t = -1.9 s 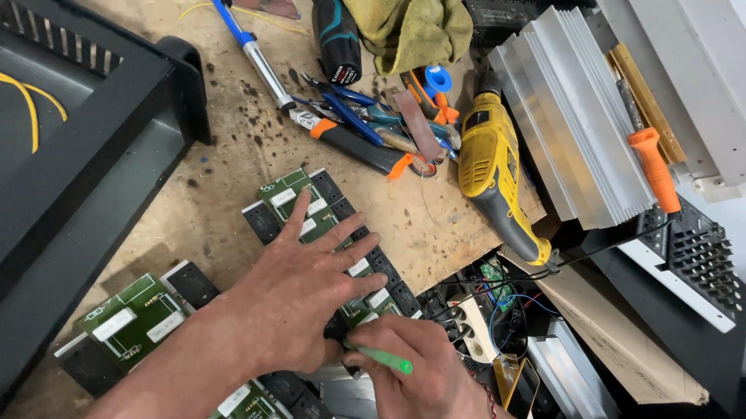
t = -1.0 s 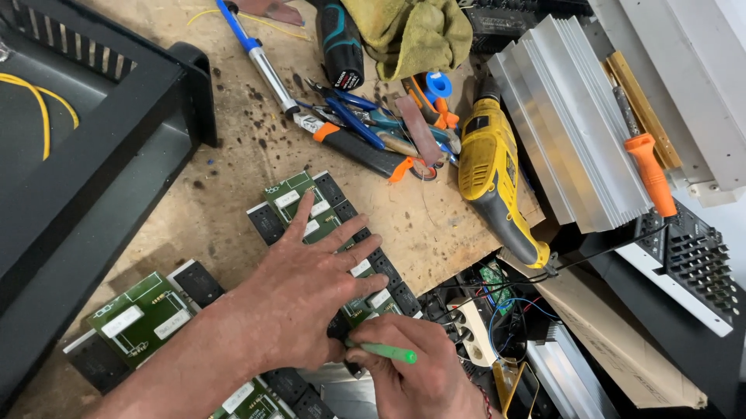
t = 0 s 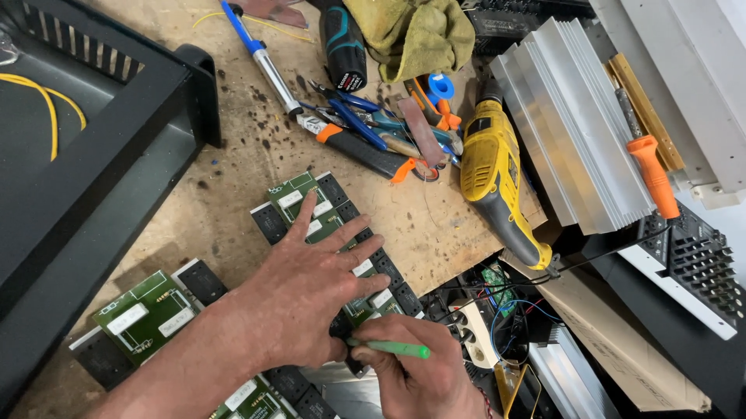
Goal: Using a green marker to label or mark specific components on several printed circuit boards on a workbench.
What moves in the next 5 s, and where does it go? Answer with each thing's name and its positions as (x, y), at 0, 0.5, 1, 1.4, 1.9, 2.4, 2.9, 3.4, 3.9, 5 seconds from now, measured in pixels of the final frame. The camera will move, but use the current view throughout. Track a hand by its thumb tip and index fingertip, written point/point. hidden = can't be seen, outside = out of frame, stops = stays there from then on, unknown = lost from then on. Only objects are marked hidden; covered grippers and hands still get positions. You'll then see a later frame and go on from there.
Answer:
green marker pen: (392, 347) (427, 327) (398, 331) (381, 347) (383, 343) (380, 340) (381, 334) (384, 338) (383, 334) (375, 316)
left hand: (352, 349)/(385, 283) (340, 354)/(387, 281) (319, 320)/(386, 284) (341, 341)/(385, 285) (337, 340)/(386, 285) (335, 337)/(385, 284) (331, 334)/(386, 285) (331, 335)/(385, 285) (324, 332)/(386, 285) (333, 312)/(388, 285)
right hand: (353, 345)/(357, 335) (387, 330)/(379, 324) (367, 334)/(363, 331) (353, 338)/(353, 334) (354, 336)/(352, 336) (354, 333)/(352, 335) (354, 333)/(349, 331) (353, 335)/(350, 330) (354, 334)/(352, 328) (344, 309)/(340, 316)

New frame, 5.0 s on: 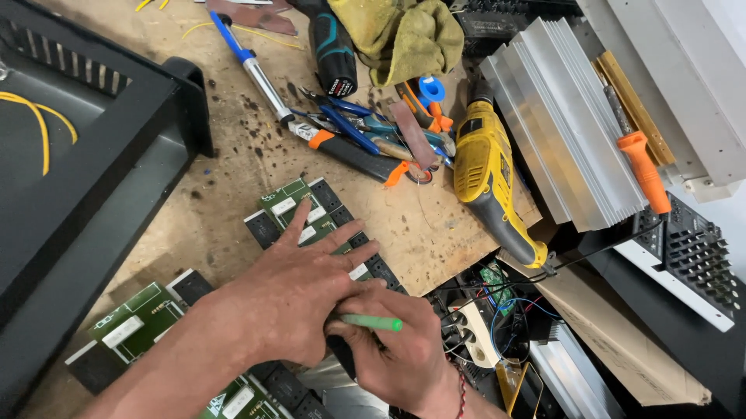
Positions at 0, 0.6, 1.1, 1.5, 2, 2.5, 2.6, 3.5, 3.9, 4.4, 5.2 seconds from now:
green marker pen: (368, 321) (359, 318) (360, 318) (361, 313) (355, 312) (356, 317) (354, 315) (351, 320) (351, 313) stops
left hand: (328, 319)/(382, 290) (316, 326)/(370, 293) (310, 319)/(375, 290) (296, 315)/(367, 262) (304, 319)/(352, 271) (307, 322)/(349, 270) (306, 322)/(349, 270) (308, 324)/(349, 270) (312, 325)/(347, 269) (307, 324)/(348, 271) (306, 323)/(348, 272)
right hand: (337, 316)/(333, 322) (327, 317)/(327, 318) (333, 318)/(330, 321) (334, 323)/(335, 312) (327, 329)/(327, 313) (328, 328)/(327, 317) (327, 327)/(327, 317) (319, 327)/(321, 321) stops

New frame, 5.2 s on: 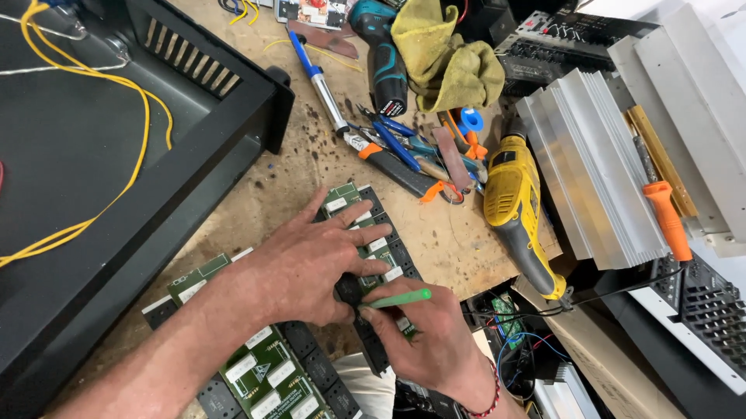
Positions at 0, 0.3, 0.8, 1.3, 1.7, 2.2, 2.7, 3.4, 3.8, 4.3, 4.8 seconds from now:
green marker pen: (395, 300) (392, 299) (395, 297) (394, 302) (391, 301) (404, 300) (450, 294) (403, 293) (391, 300) (389, 300) (391, 290)
left hand: (344, 313)/(385, 272) (346, 316)/(385, 273) (344, 315)/(384, 272) (342, 313)/(385, 273) (343, 314)/(384, 274) (344, 317)/(384, 272) (343, 323)/(388, 270) (349, 291)/(392, 243) (347, 291)/(388, 244) (342, 283)/(388, 245) (344, 284)/(387, 244)
right hand: (365, 311)/(366, 302) (364, 311)/(365, 302) (365, 311)/(367, 304) (367, 313)/(367, 307) (368, 312)/(368, 307) (372, 310)/(370, 303) (404, 297)/(399, 294) (371, 302)/(371, 295) (362, 306)/(363, 299) stops

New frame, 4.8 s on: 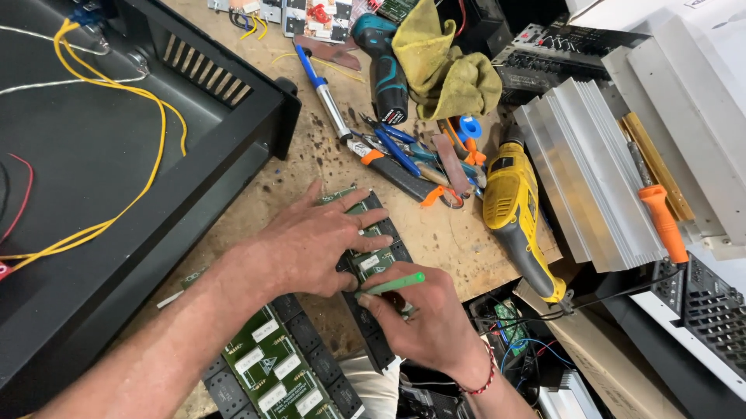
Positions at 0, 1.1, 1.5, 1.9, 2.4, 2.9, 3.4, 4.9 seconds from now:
green marker pen: (392, 285) (391, 283) (390, 285) (394, 286) (426, 279) (426, 271) (392, 265) (371, 253)
left hand: (346, 283)/(388, 245) (347, 284)/(388, 245) (348, 284)/(389, 245) (347, 282)/(388, 244) (350, 286)/(390, 243) (348, 294)/(393, 242) (345, 297)/(395, 245) (339, 286)/(382, 254)
right hand: (361, 297)/(364, 290) (359, 295)/(363, 290) (360, 295)/(363, 290) (361, 295)/(365, 291) (385, 289)/(382, 284) (388, 278)/(387, 271) (366, 276)/(366, 274) (351, 269)/(352, 270)

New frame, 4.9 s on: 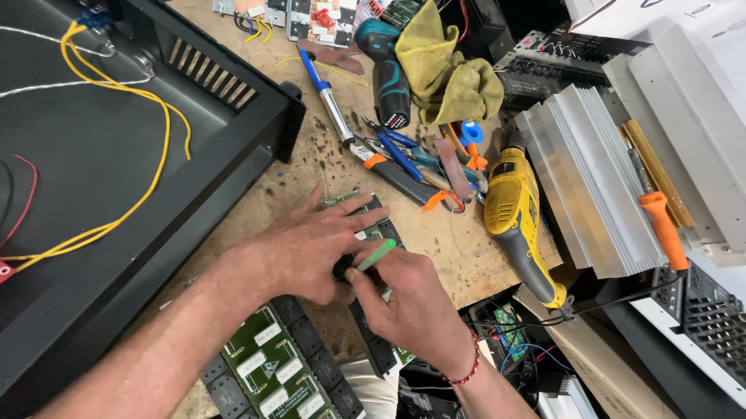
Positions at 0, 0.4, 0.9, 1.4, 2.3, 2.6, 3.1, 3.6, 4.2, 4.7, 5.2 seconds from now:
green marker pen: (373, 257) (374, 257) (373, 255) (377, 261) (420, 251) (388, 252) (378, 255) stops
left hand: (341, 290)/(383, 258) (343, 293)/(385, 255) (338, 293)/(383, 257) (339, 296)/(383, 259) (339, 262)/(391, 228) (347, 262)/(377, 215) (343, 263)/(376, 216) stops
right hand: (353, 274)/(355, 275) (352, 273)/(351, 271) (352, 274)/(357, 283) (358, 278)/(354, 276) (387, 263)/(384, 263) (368, 263)/(358, 258) (357, 264)/(348, 259) (352, 266)/(343, 262) (351, 262)/(344, 262) stops

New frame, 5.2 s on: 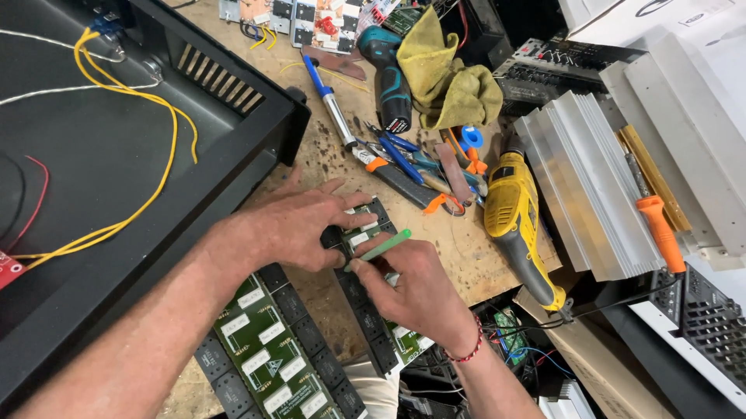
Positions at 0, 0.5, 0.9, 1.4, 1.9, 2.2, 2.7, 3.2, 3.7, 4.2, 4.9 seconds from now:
green marker pen: (380, 250) (378, 250) (404, 234) (388, 228) (369, 228) (369, 226) (370, 227) (362, 221) (367, 222) stops
left hand: (344, 260)/(379, 219) (343, 260)/(381, 217) (343, 262)/(377, 218) (344, 266)/(378, 218) (340, 266)/(367, 237) (341, 266)/(360, 243) (342, 267)/(355, 245) (340, 267)/(359, 239) (343, 268)/(357, 239) (342, 268)/(357, 239) (343, 269)/(353, 248)
right hand: (357, 258)/(351, 263) (357, 259)/(351, 261) (371, 249)/(363, 248) (363, 237)/(354, 236) (346, 239)/(340, 239) (344, 241)/(338, 242) (345, 243)/(341, 241) (341, 237)/(339, 243) (340, 234)/(335, 243) (341, 235)/(336, 244) (349, 239)/(341, 245)

